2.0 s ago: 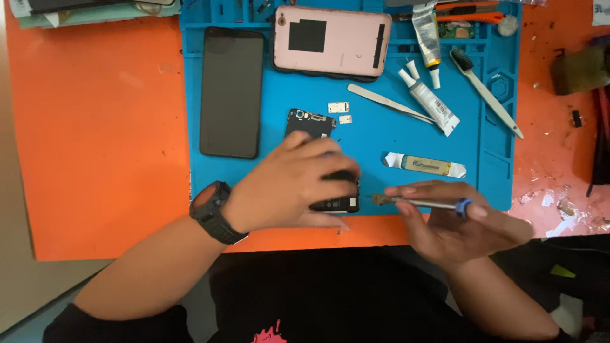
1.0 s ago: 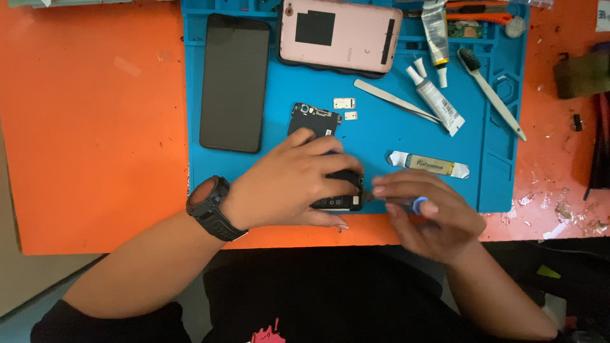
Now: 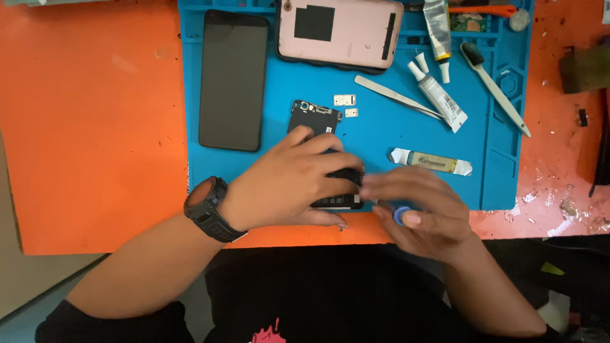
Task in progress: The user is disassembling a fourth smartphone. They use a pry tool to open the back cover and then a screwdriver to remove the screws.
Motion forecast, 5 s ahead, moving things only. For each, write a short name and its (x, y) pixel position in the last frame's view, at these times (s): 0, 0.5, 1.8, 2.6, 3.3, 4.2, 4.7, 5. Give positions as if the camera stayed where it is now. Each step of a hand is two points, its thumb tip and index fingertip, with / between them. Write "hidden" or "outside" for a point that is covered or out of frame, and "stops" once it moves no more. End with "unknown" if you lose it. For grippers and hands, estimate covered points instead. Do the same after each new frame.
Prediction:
silver screwdriver with blue cap: (391, 209) (394, 206) (441, 162) (441, 164) (447, 167) (458, 167) (461, 197) (454, 197)
left hand: (345, 229)/(350, 193) (345, 228)/(348, 194) (389, 187)/(384, 178) (389, 186)/(388, 174) (386, 182)/(394, 177) (375, 166)/(378, 161) (377, 185)/(375, 176) (375, 186)/(372, 176)
right hand: (374, 208)/(406, 214) (377, 208)/(410, 212) (407, 169)/(495, 154) (404, 174)/(495, 159) (414, 174)/(502, 162) (430, 167)/(520, 165) (410, 200)/(549, 202) (450, 233)/(443, 209)

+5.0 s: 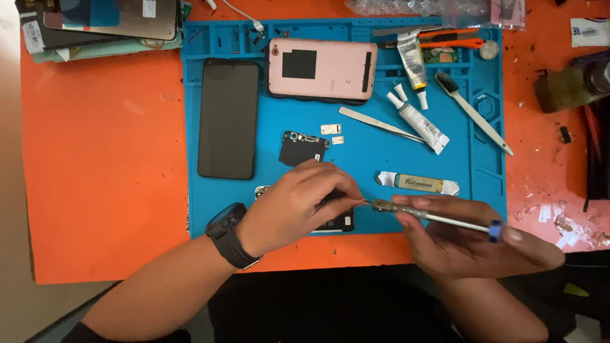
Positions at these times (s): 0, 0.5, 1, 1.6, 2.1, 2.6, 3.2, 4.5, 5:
silver screwdriver with blue cap: (434, 217) (421, 214) (446, 197) (407, 198) (397, 198) (381, 214) (382, 209) (382, 216) (382, 208)
opened smartphone with exposed battery: (315, 209) (315, 209) (320, 209) (320, 188) (321, 187) (317, 188) stops
left hand: (359, 209)/(356, 200) (359, 201)/(355, 196) (346, 240)/(354, 179) (345, 205)/(347, 179) (342, 205)/(344, 192) (338, 207)/(341, 193) (338, 206)/(344, 189) (340, 207)/(341, 189) (339, 207)/(340, 189)
right hand: (434, 252)/(423, 229) (389, 212)/(447, 208) (411, 192)/(504, 202) (381, 201)/(449, 201) (371, 202)/(432, 195) (360, 213)/(410, 223) (367, 213)/(403, 206) (366, 219)/(392, 221) (361, 214)/(399, 214)

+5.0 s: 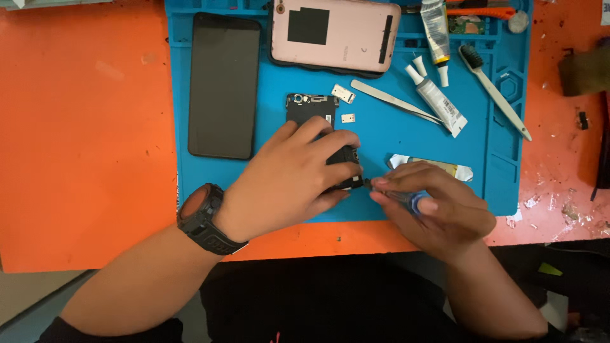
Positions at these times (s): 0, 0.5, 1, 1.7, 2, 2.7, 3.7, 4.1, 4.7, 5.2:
silver screwdriver with blue cap: (400, 195) (399, 186) (430, 177) (437, 171) (438, 170) (460, 197) (404, 190) (389, 204) (395, 207) (387, 213)
opened smartphone with exposed battery: (322, 171) (322, 171) (307, 169) (307, 169) (307, 169) (307, 169) (318, 173) stops
left hand: (346, 192)/(347, 172) (346, 189)/(347, 172) (378, 206)/(374, 186) (381, 200)/(381, 192) (380, 198)/(383, 191) (376, 199)/(374, 190) (347, 202)/(353, 178) (347, 201)/(353, 171) (343, 198)/(352, 156) (342, 198)/(357, 164)
right hand: (372, 200)/(425, 204) (375, 196)/(421, 177) (398, 184)/(491, 170) (406, 174)/(489, 162) (406, 174)/(489, 161) (418, 193)/(526, 203) (370, 194)/(448, 187) (364, 206)/(410, 210) (379, 204)/(410, 208) (359, 212)/(403, 223)

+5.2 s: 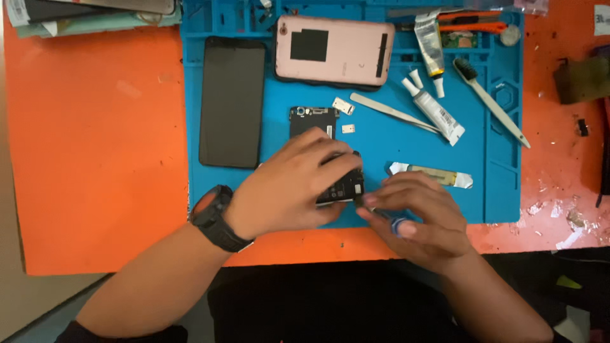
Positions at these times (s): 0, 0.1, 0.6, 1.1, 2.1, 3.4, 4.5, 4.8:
silver screwdriver with blue cap: (385, 216) (384, 213) (386, 204) (388, 201) (466, 159) hidden hidden (406, 144)
opened smartphone with exposed battery: (322, 181) (322, 182) (322, 183) (322, 182) (329, 188) (308, 205) (302, 204) (302, 204)
black motherboard cover plate: (313, 122) (313, 122) (313, 122) (313, 122) (313, 122) (311, 128) (316, 149) (298, 173)
left hand: (345, 204)/(358, 170) (346, 201)/(358, 170) (346, 207)/(358, 168) (349, 205)/(356, 168) (351, 222)/(381, 199) (328, 263)/(306, 174) (325, 251)/(290, 198) (314, 236)/(273, 199)
right hand: (360, 216)/(398, 224) (364, 215)/(395, 214) (372, 210)/(401, 201) (365, 217)/(409, 202) (442, 159)/(495, 130) (322, 155)/(316, 105) (333, 169)/(318, 140) (318, 193)/(298, 168)

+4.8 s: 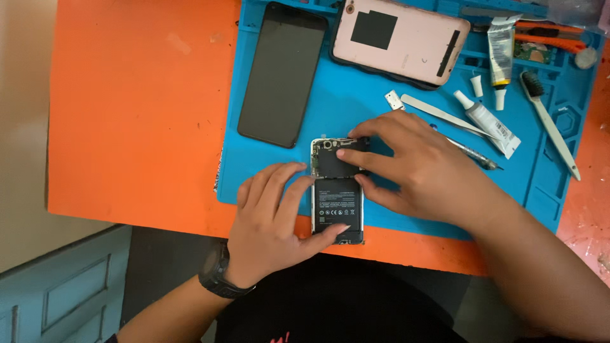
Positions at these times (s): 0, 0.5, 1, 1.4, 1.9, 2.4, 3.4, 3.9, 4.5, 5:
opened smartphone with exposed battery: (337, 191) (337, 192) (337, 191) (362, 173) (363, 171) (363, 170) (368, 171) (374, 166) (387, 169) (426, 149)
black motherboard cover plate: (341, 158) (337, 161) (337, 159) (377, 137) (369, 138) (369, 137) (373, 136) (396, 138) (409, 149) (454, 142)
left hand: (344, 226)/(308, 181) (345, 225)/(316, 176) (349, 259)/(322, 182) (361, 235)/(348, 153) (364, 231)/(351, 146) (373, 236)/(352, 140) (382, 229)/(363, 150) (375, 219)/(364, 158) (386, 198)/(378, 187) (435, 144)/(436, 144)
right hand: (356, 183)/(341, 153) (350, 186)/(336, 156) (352, 187)/(339, 156) (393, 166)/(387, 127) (380, 166)/(375, 132) (384, 166)/(376, 132) (392, 148)/(412, 100) (386, 160)/(398, 103) (418, 137)/(413, 129) (468, 140)/(449, 116)

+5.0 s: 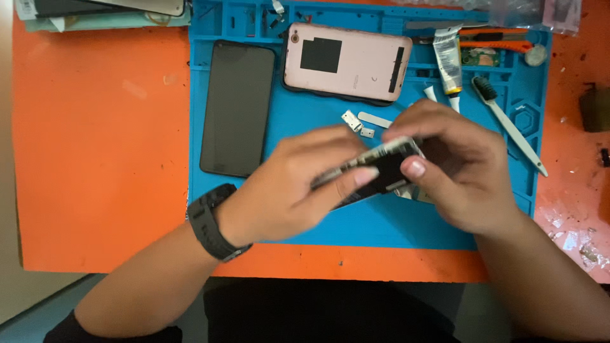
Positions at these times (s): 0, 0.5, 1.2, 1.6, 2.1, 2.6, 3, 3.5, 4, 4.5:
silver screwdriver with blue cap: (405, 146) (405, 146) (405, 146) (405, 146) (405, 146) (405, 146) (405, 146) (414, 145) (439, 106) (424, 128)
opened smartphone with exposed battery: (367, 176) (366, 176) (365, 158) (359, 164) (377, 177) (402, 204) (345, 190) (338, 201) stops
black motherboard cover plate: (391, 169) (386, 171) (377, 136) (365, 140) (390, 181) (400, 213) (361, 189) (356, 201) stops
left hand: (367, 176)/(375, 172) (364, 177)/(370, 184) (341, 148)/(358, 154) (340, 147)/(350, 139) (367, 195)/(369, 184) (372, 221)/(380, 204) (354, 189)/(368, 172) (353, 216)/(365, 179) (362, 202)/(361, 171) (376, 178)/(371, 160)
right hand: (407, 163)/(389, 139) (398, 170)/(387, 155) (381, 169)/(377, 148) (386, 169)/(379, 161) (409, 196)/(394, 169) (401, 219)/(394, 197) (426, 130)/(436, 128) (425, 159)/(427, 150) (430, 117)/(487, 60) (407, 141)/(474, 93)

